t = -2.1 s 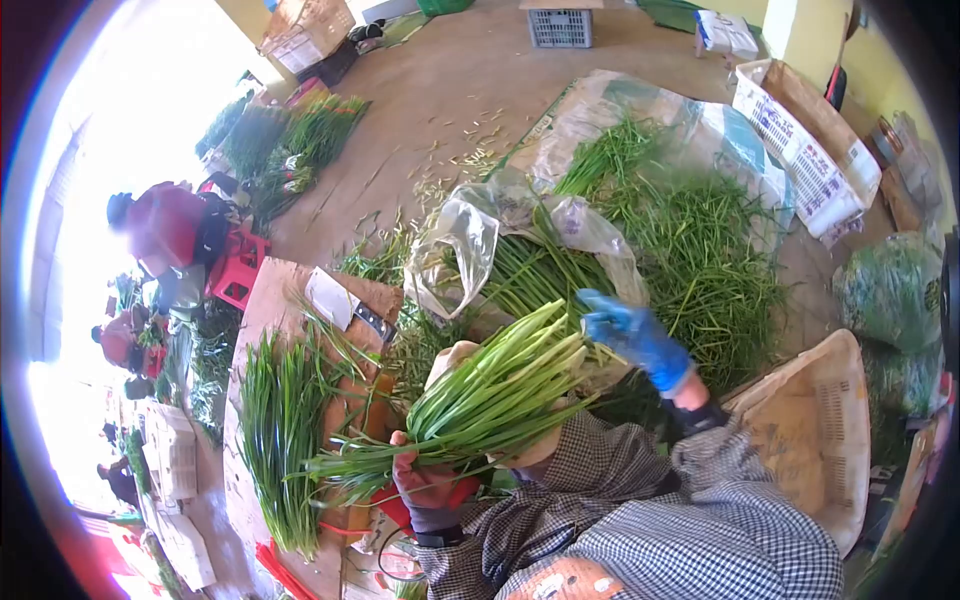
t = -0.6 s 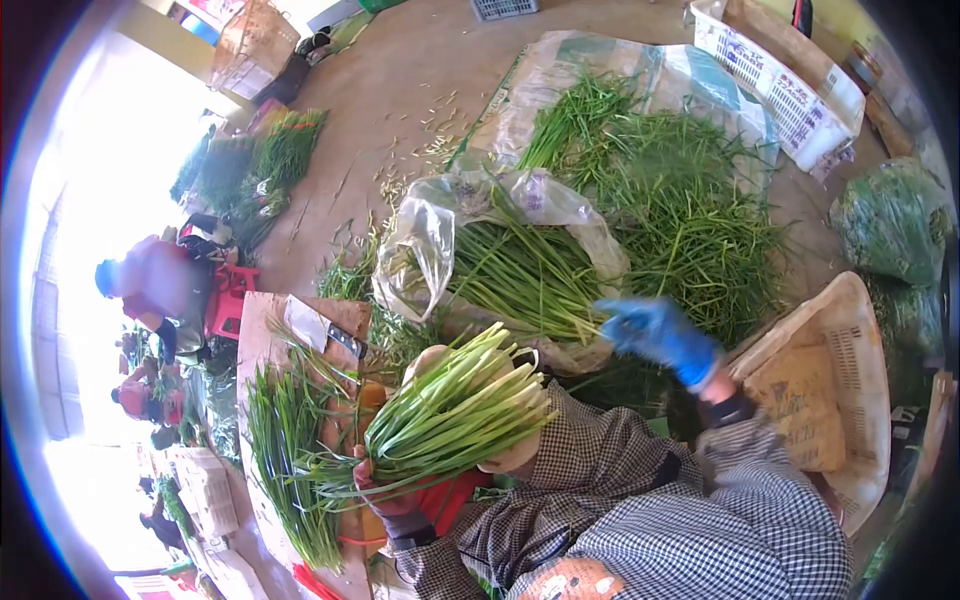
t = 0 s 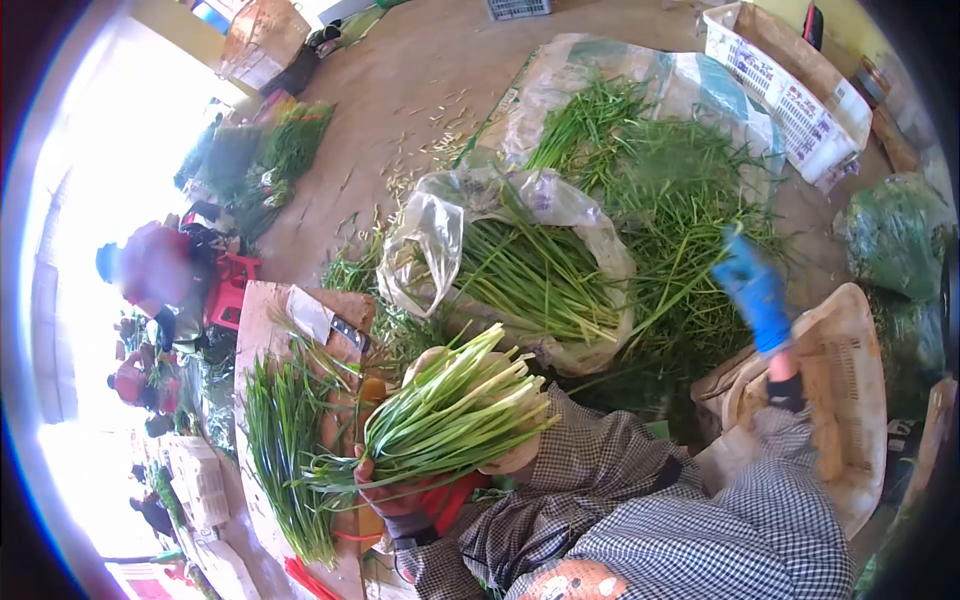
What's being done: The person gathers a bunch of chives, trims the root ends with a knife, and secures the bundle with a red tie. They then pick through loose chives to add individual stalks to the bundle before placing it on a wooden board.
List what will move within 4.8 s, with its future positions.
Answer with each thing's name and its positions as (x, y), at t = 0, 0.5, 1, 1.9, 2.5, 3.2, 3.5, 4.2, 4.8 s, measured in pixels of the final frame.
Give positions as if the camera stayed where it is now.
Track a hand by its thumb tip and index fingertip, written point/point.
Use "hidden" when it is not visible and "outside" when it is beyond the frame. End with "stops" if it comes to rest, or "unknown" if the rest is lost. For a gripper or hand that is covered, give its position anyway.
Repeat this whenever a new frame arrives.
left hand: (363, 464)/(371, 438) (366, 461)/(370, 435) (378, 458)/(388, 437) (380, 465)/(384, 440) (384, 466)/(384, 443) (383, 468)/(389, 442) (390, 463)/(400, 437) stops
right hand: (722, 265)/(725, 237) (612, 307)/(607, 308) (550, 359)/(551, 356) (591, 323)/(590, 327) (547, 345)/(546, 355) (570, 377)/(566, 388) (629, 368)/(626, 330) (660, 314)/(657, 308) (576, 368)/(581, 362)

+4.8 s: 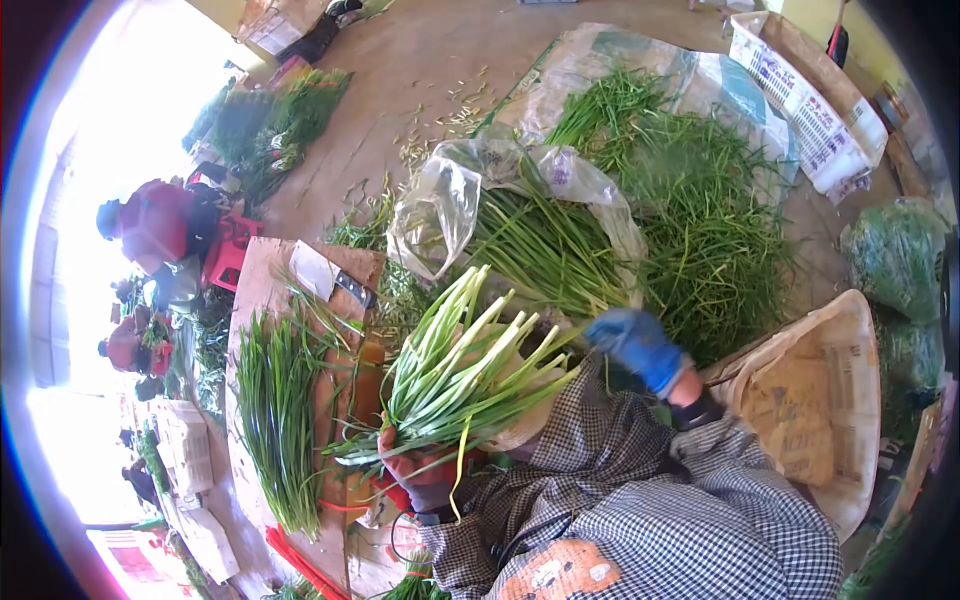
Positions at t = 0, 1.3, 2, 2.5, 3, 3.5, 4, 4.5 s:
bunch of green chives: (447, 385) (446, 387) (454, 384) (450, 385) (448, 392) (434, 404) (360, 399) (382, 414)
single chive stalk: hidden hidden hidden (625, 384) (671, 355) (688, 279) (330, 464) (377, 450)
left hand: (393, 431)/(398, 407) (383, 432)/(396, 405) (388, 429)/(387, 404) (391, 438)/(386, 411) (379, 447)/(381, 421) (363, 459)/(363, 432) (371, 407)/(382, 351) (362, 439)/(394, 386)
right hand: (589, 339)/(594, 334) (549, 406)/(542, 403) (554, 362)/(551, 369) (687, 303)/(682, 313) (753, 238)/(739, 220) (808, 80)/(792, 96) (194, 306)/(193, 313) (244, 271)/(248, 245)

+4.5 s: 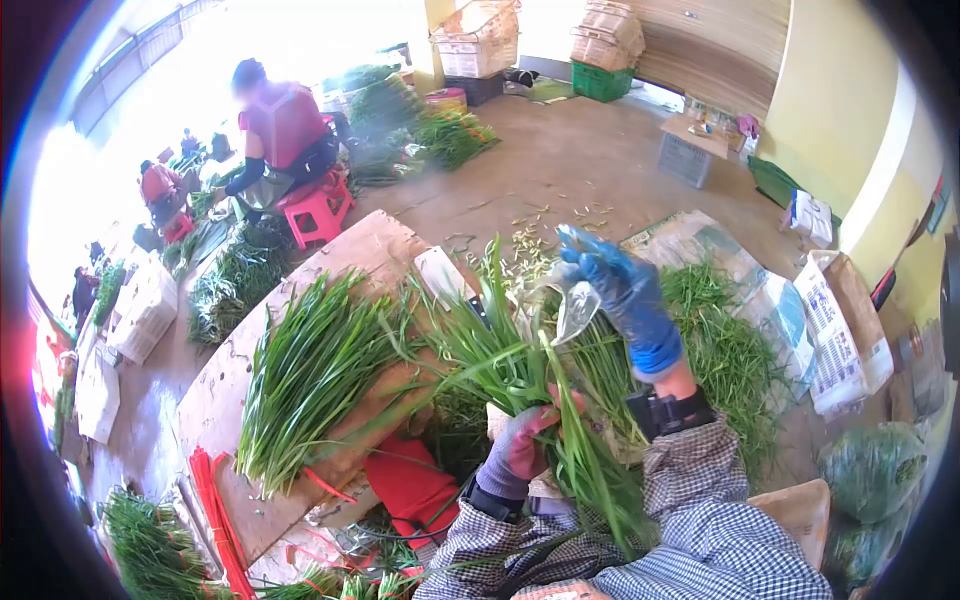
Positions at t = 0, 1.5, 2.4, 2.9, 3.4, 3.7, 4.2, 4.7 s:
bunch of green chives: (547, 412) (533, 443) (529, 474) (519, 477) (525, 475) (533, 463) (539, 466) (524, 472)
left hand: (525, 424)/(560, 398) (480, 401)/(505, 384) (475, 431)/(482, 420) (465, 444)/(464, 428) (477, 444)/(474, 427) (499, 440)/(501, 425) (493, 441)/(485, 436) (490, 449)/(487, 437)
right hand: (584, 254)/(570, 238) (648, 459)/(638, 444) (649, 487)/(642, 479) (723, 432)/(721, 423) (619, 469)/(611, 467) (672, 392)/(661, 388) (744, 418)/(743, 407) (613, 440)/(606, 441)

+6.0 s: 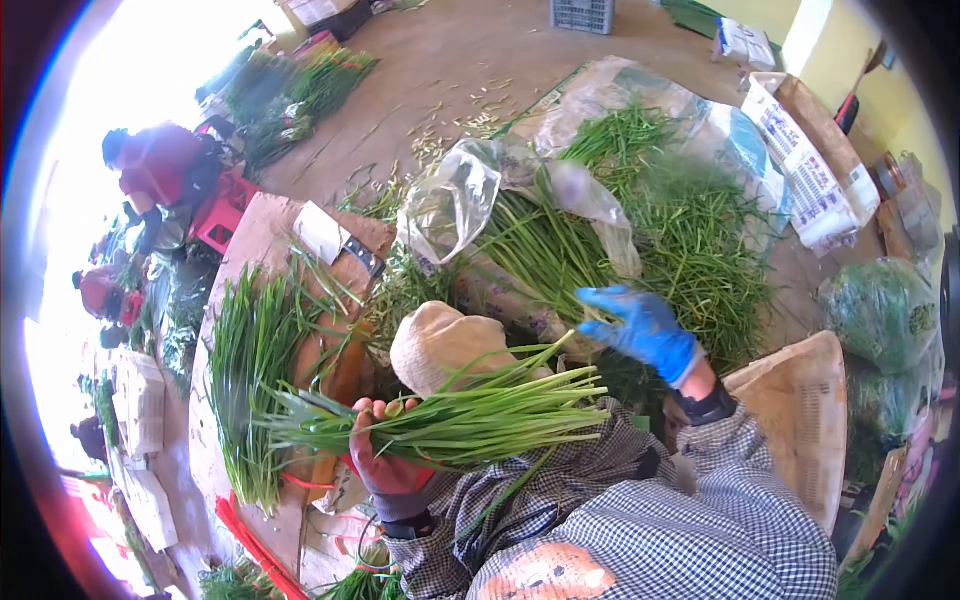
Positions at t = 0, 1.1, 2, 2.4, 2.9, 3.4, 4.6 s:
bunch of green chives: (442, 420) (570, 226) (332, 327) (330, 328) (330, 329) (330, 337) (343, 333)
left hand: (358, 416)/(366, 405) (421, 264)/(428, 252) (404, 390)/(411, 372) (373, 410)/(396, 388) (409, 396)/(416, 388) (405, 408)/(411, 400) (424, 406)/(421, 393)
right hand: (586, 328)/(589, 298) (573, 261)/(560, 249) (396, 345)/(411, 337) (394, 374)/(412, 358) (365, 371)/(328, 345) (334, 340)/(324, 336) (366, 409)/(363, 400)

